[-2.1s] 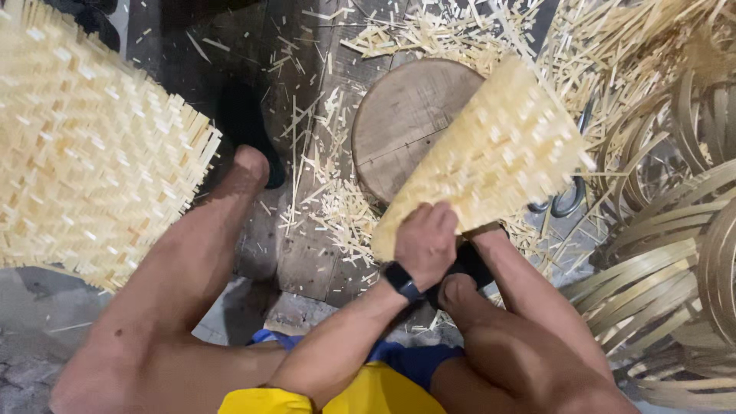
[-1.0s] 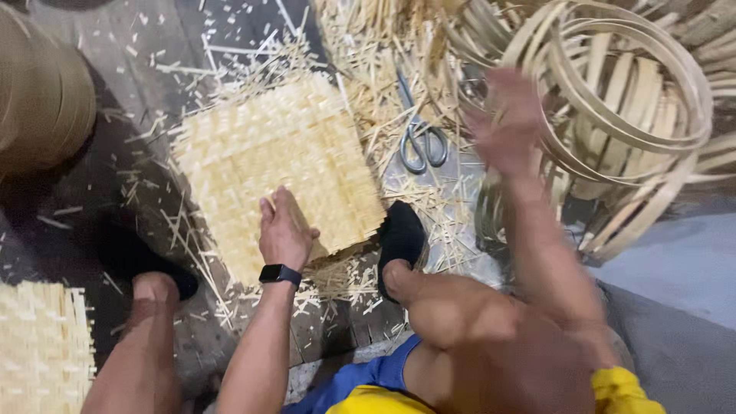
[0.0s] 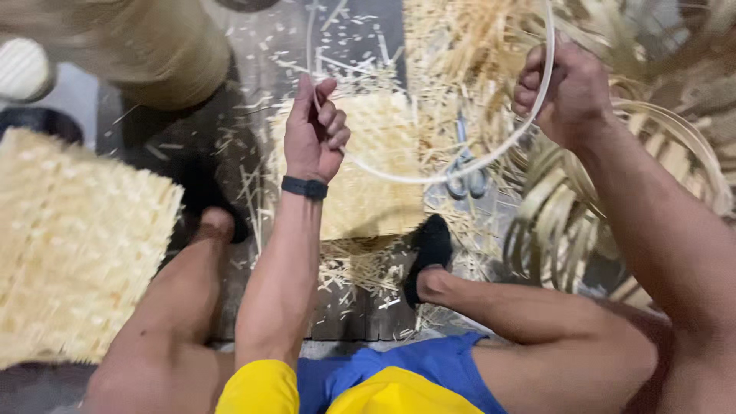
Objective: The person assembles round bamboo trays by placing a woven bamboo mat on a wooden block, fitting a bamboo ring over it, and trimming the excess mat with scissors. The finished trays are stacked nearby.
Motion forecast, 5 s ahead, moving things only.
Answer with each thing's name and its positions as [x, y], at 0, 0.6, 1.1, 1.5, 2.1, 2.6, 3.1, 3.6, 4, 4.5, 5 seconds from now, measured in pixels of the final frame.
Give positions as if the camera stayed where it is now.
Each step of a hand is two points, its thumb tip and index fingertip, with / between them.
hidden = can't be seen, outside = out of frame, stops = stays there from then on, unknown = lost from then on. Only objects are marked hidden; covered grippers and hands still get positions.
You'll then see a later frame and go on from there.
bamboo ring: [429, 69] [386, 141] [391, 197] [376, 178] [381, 121] [370, 112] [352, 115] [353, 142] [359, 162] [339, 145] [344, 161]
left hand: [304, 83]/[335, 90] [283, 112]/[280, 143] [313, 139]/[302, 161] [277, 122]/[286, 143] [267, 140]/[277, 167] [259, 145]/[277, 169] [370, 153]/[364, 150] [256, 147]/[276, 155] [271, 152]/[276, 174] [250, 150]/[260, 155] [279, 175]/[273, 174]
right hand: [563, 32]/[539, 63] [459, 58]/[465, 90] [420, 146]/[397, 130] [438, 110]/[422, 101] [485, 74]/[476, 110] [475, 94]/[462, 127] [431, 90]/[411, 89] [434, 98]/[419, 117] [429, 98]/[434, 128] [411, 132]/[409, 123] [402, 151]/[404, 141]

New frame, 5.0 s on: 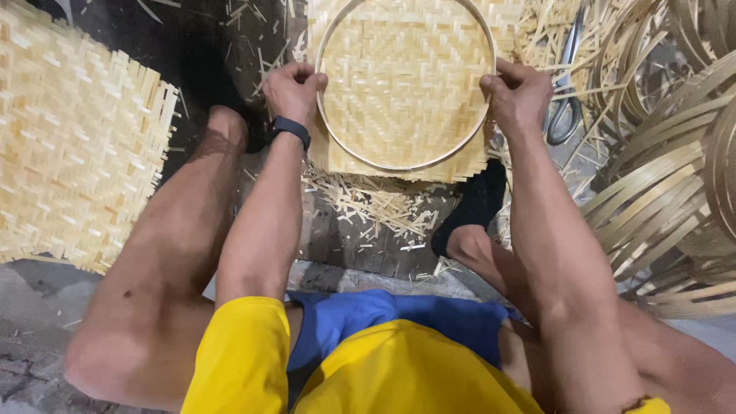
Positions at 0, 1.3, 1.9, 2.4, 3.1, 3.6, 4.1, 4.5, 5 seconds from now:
woven bamboo mat: [405, 80] [405, 80] [405, 80] [404, 63] [411, 83] [410, 83] [399, 87] [392, 76] [395, 40]
bamboo ring: [406, 78] [409, 82] [414, 77] [407, 80] [411, 91] [410, 88] [405, 89] [394, 79] [395, 41]
left hand: [320, 79]/[313, 75] [327, 80]/[319, 76] [392, 5]/outside outside outside/[398, 2] outside [328, 15]/[334, 57] [312, 17]/[313, 39] [288, 22]/[286, 35]
right hand: [488, 82]/[494, 67] [489, 79]/[491, 76] [376, 152]/[389, 104] [405, 64]/[408, 38] [480, 6]/[471, 36] outside outside/[384, 9] outside [535, 113]/[537, 111]

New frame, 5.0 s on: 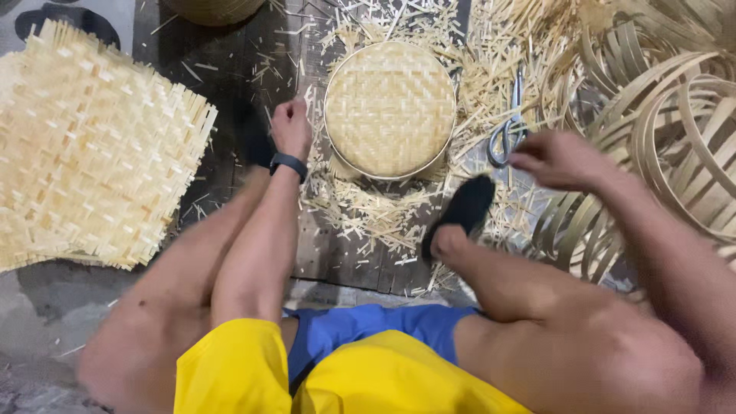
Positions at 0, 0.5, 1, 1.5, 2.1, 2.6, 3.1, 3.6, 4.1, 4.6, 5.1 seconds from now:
woven bamboo mat: [389, 110] [395, 143] [409, 151] [419, 159] [414, 173] [405, 161] [405, 160] [408, 164] stops
bamboo ring: [389, 112] [395, 146] [409, 157] [418, 164] [414, 176] [404, 162] [404, 161] [408, 165] stops
round wooden block: hidden hidden [409, 156] [417, 164] [414, 175] [404, 162] [404, 161] [408, 165] stops
metal scissors: [514, 118] [514, 118] [514, 118] [514, 118] [526, 152] [503, 199] [491, 177] [486, 164] [471, 147] [464, 140] [463, 136]
left hand: [301, 102]/[299, 111] [314, 130]/[326, 132] [331, 135]/[331, 135] [389, 178]/[372, 143] [448, 165]/[402, 137] [439, 182]/[428, 138] [431, 193]/[433, 142] [428, 202]/[442, 155] [411, 210]/[440, 171] [445, 193]/[416, 158] [429, 211]/[422, 168]
right hand: [507, 162]/[511, 161] [477, 123]/[459, 133] [478, 137]/[472, 131] [428, 163]/[427, 125] [512, 183]/[536, 171] [491, 202]/[502, 192] [487, 182]/[502, 182] [481, 173]/[498, 175] [472, 163]/[492, 161] [472, 160]/[490, 146] [472, 155]/[488, 141]

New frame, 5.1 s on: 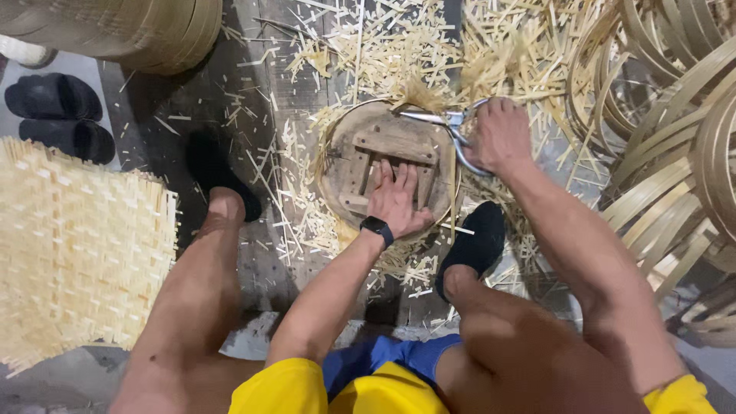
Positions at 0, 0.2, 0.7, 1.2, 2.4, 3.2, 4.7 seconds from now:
metal scissors: [453, 121] [478, 132] [484, 129] [475, 131] [472, 136] [470, 136] [471, 127]
left hand: [424, 214]/[410, 166] [413, 223]/[411, 174] [413, 209]/[398, 166] [430, 204]/[403, 149] [421, 218]/[420, 162] [417, 218]/[417, 165] [422, 218]/[407, 169]
right hand: [469, 139]/[487, 118] [490, 148]/[502, 134] [493, 150]/[512, 142] [492, 149]/[504, 140] [479, 159]/[506, 132] [473, 152]/[493, 139] [478, 142]/[501, 123]

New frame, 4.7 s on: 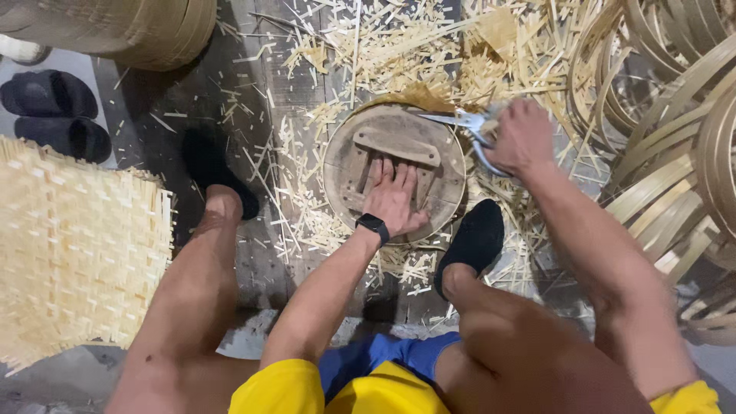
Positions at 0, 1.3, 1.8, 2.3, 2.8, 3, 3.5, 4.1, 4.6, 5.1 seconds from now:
woven bamboo mat: [394, 170] [387, 180] [389, 182] [397, 185] [392, 183] [390, 180] [401, 156] [394, 150] [370, 112] [358, 96]
bamboo ring: [394, 173] [387, 180] [389, 182] [397, 185] [392, 183] [390, 180] [401, 156] [394, 150] [379, 116] [358, 96]
round wooden block: [394, 173] [388, 180] [389, 181] [400, 185] [395, 184] [391, 180] [401, 157] [393, 150] [393, 123] [467, 178]
metal scissors: [474, 123] [473, 132] [492, 105] [537, 91] stops
left hand: [424, 215]/[409, 165] [373, 238]/[411, 193] [396, 220]/[407, 198] [421, 127]/[417, 117] [411, 118]/[402, 114] [344, 137]/[339, 144] [329, 154]/[327, 159] [365, 214]/[359, 219] [354, 181]/[335, 175] [304, 124]/[302, 113]
right hand: [481, 138]/[505, 119] [486, 152]/[505, 137] [493, 117]/[508, 112] [451, 178]/[459, 177] [447, 182]/[456, 180] [450, 195]/[457, 189] [466, 165]/[473, 156] [455, 180]/[459, 180] [415, 138]/[413, 124] [539, 143]/[485, 129]

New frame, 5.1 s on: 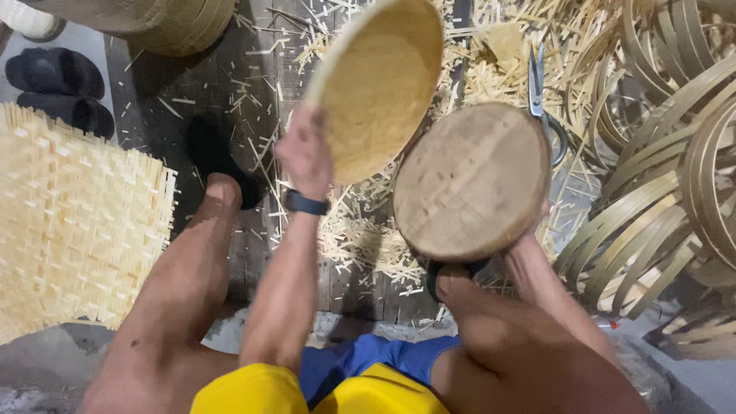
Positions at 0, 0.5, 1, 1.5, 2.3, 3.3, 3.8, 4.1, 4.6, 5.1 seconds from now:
woven bamboo mat: [374, 90] [372, 130] [376, 126] outside hidden hidden hidden hidden hidden hidden
bamboo ring: [374, 90] [372, 130] [376, 126] outside hidden hidden hidden hidden hidden hidden
round wooden block: [471, 182] [450, 155] [421, 141] [390, 125] stops
woven bamboo mat: [71, 221] [71, 221] [71, 221] [71, 221] [71, 221] outside [393, 132] [396, 128] [393, 125] [414, 134]
left hand: [318, 110]/[315, 99] [291, 77]/[296, 99] [442, 182]/[443, 151] outside [108, 6]/outside [33, 199]/[41, 187] [375, 211]/[388, 192] [319, 136]/[308, 129] [327, 143]/[316, 142] [383, 199]/[382, 192]
right hand: [542, 156]/[491, 138] [482, 179]/[449, 185] [455, 199]/[461, 209] [461, 195]/[464, 203] [463, 183]/[464, 190] [469, 183]/[472, 190] [481, 142]/[471, 142] [466, 148]/[469, 146] [401, 178]/[402, 144] [399, 186]/[398, 153]

